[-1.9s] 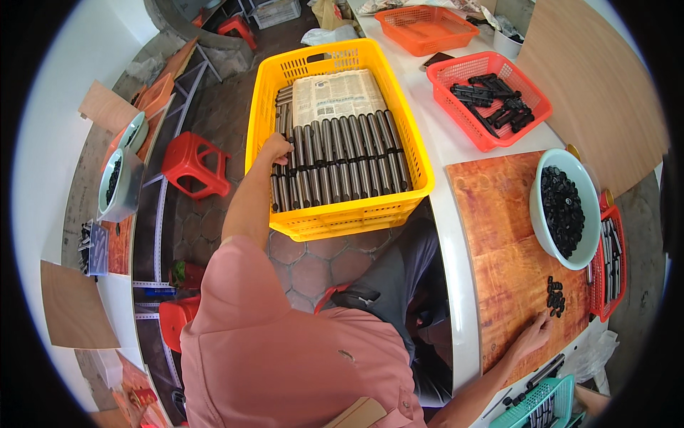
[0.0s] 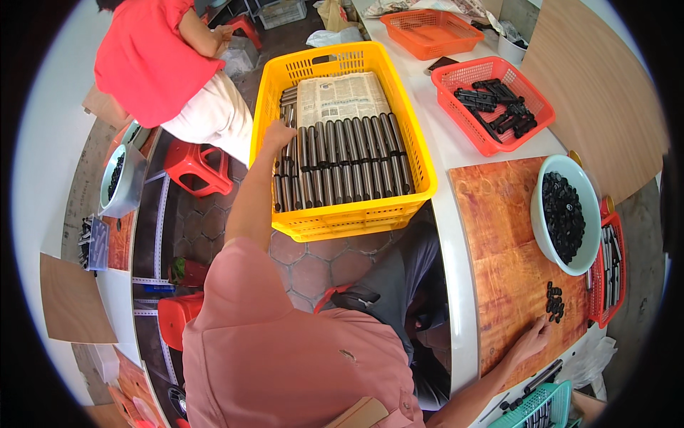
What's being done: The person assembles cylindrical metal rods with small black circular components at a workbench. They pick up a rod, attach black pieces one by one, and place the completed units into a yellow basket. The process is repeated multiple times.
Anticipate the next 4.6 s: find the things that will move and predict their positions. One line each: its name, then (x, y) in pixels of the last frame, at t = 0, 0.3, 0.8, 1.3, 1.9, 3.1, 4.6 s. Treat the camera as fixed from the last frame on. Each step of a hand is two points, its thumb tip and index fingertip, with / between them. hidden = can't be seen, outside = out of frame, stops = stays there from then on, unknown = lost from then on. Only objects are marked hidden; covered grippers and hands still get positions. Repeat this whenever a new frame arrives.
left hand: (294, 133)/(289, 131) (296, 125)/(288, 111) (295, 134)/(300, 128) (298, 143)/(294, 130) (300, 148)/(291, 148) (299, 152)/(292, 155) (294, 147)/(286, 150)

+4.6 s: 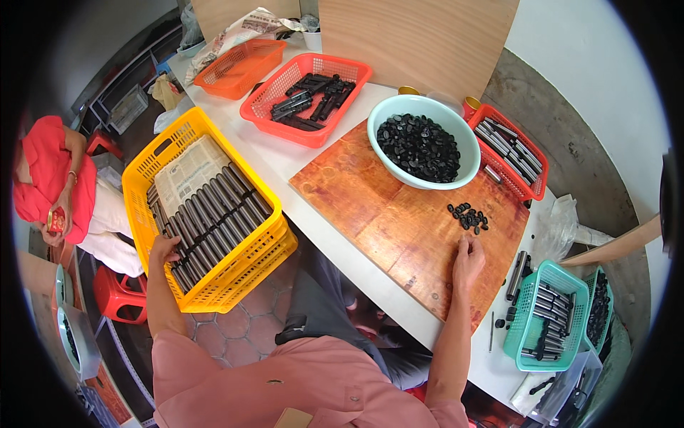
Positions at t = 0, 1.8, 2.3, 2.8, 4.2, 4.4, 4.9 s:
metal rod with black tip: (515, 275) (515, 275) (515, 275) (518, 272) (443, 252) stops
right hand: (466, 237)/(464, 244) (460, 234)/(460, 237) (461, 232)/(461, 235) (513, 276)/(517, 274) (445, 276)/(451, 272) (442, 278)/(444, 276) (441, 279)/(442, 278)

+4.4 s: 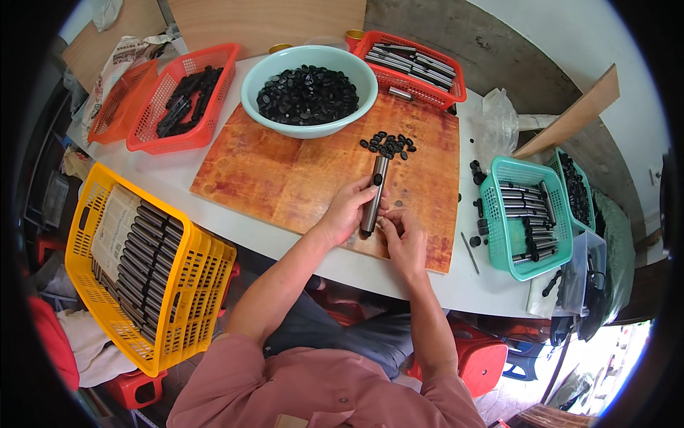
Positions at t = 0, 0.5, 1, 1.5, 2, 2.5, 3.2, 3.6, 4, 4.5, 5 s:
small black oval button: hidden hidden (405, 156) (405, 167) (401, 170) (382, 177) hidden hidden hidden hidden hidden
left hand: (375, 186)/(383, 185) (374, 184)/(382, 181) (365, 174)/(378, 176) (365, 172)/(375, 173) (373, 175)/(383, 175) (375, 177)/(387, 173) (358, 172)/(377, 180) (361, 172)/(376, 180) (360, 173)/(375, 185) (372, 177)/(382, 189) (373, 175)/(383, 192)
right hand: (386, 220)/(388, 217) (386, 223)/(386, 221) (410, 162)/(409, 151) (405, 171)/(410, 165) (404, 176)/(407, 168) (388, 185)/(389, 172) (386, 179)/(390, 168) (387, 176)/(389, 168) (389, 175)/(388, 170) (393, 172)/(390, 168) (396, 170)/(389, 168)

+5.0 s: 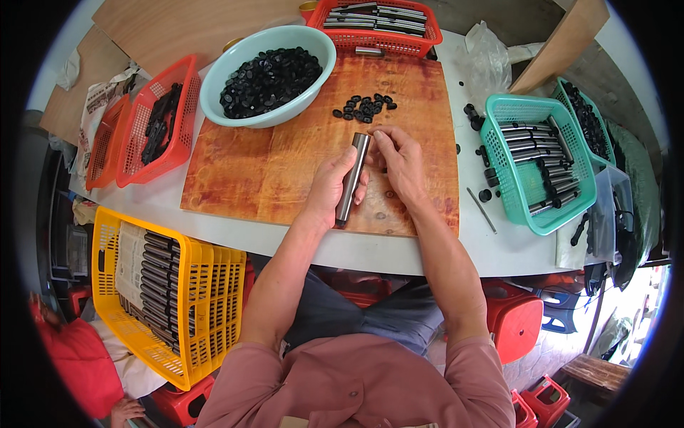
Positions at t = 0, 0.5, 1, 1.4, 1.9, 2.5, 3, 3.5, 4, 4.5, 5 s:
metal rod with black tip: (352, 179) (355, 178) (356, 165) (351, 162) (355, 167) (356, 170) (355, 173) (349, 176) (347, 176) (344, 177) (346, 167)
left hand: (350, 145)/(367, 161) (358, 153)/(375, 159) (362, 167)/(364, 156) (350, 171)/(355, 150) (352, 177)/(359, 157) (359, 178)/(354, 166) (361, 180)/(355, 168) (359, 183)/(352, 172) (359, 181)/(352, 168) (356, 182)/(349, 173) (349, 173)/(342, 162)
right hand: (377, 134)/(371, 133) (381, 131)/(371, 133) (378, 134)/(374, 134) (369, 148)/(367, 144) (372, 159)/(365, 153) (375, 154)/(371, 151) (353, 130)/(362, 134) (350, 137)/(359, 140) (353, 132)/(360, 135) (352, 136)/(360, 140) (364, 116)/(363, 131)

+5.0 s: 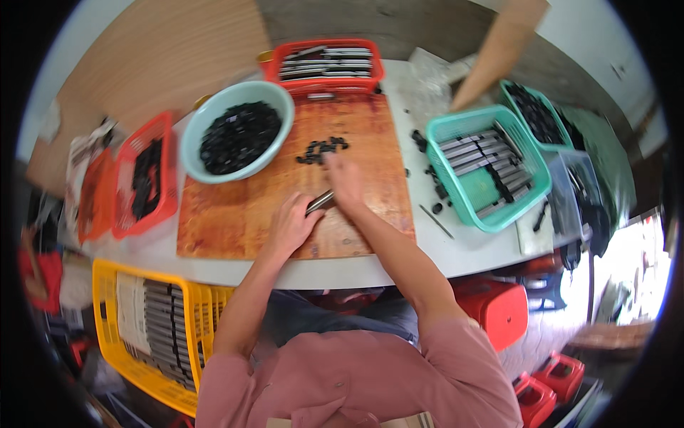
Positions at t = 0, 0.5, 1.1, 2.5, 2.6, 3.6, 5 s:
metal rod with black tip: (314, 205) (252, 249) (173, 307) (165, 366) (165, 365) (177, 369) (176, 370)
left hand: (317, 211)/(310, 202) (235, 233)/(253, 226) (156, 302)/(164, 293) (154, 358)/(155, 361) (155, 359)/(156, 361) (166, 366)/(159, 362) (173, 372)/(175, 373)
right hand: (324, 159)/(325, 171) (336, 154)/(337, 164) (339, 148)/(343, 163) (341, 150)/(348, 146) (342, 150)/(348, 145) (341, 152)/(347, 152) (337, 154)/(342, 158)

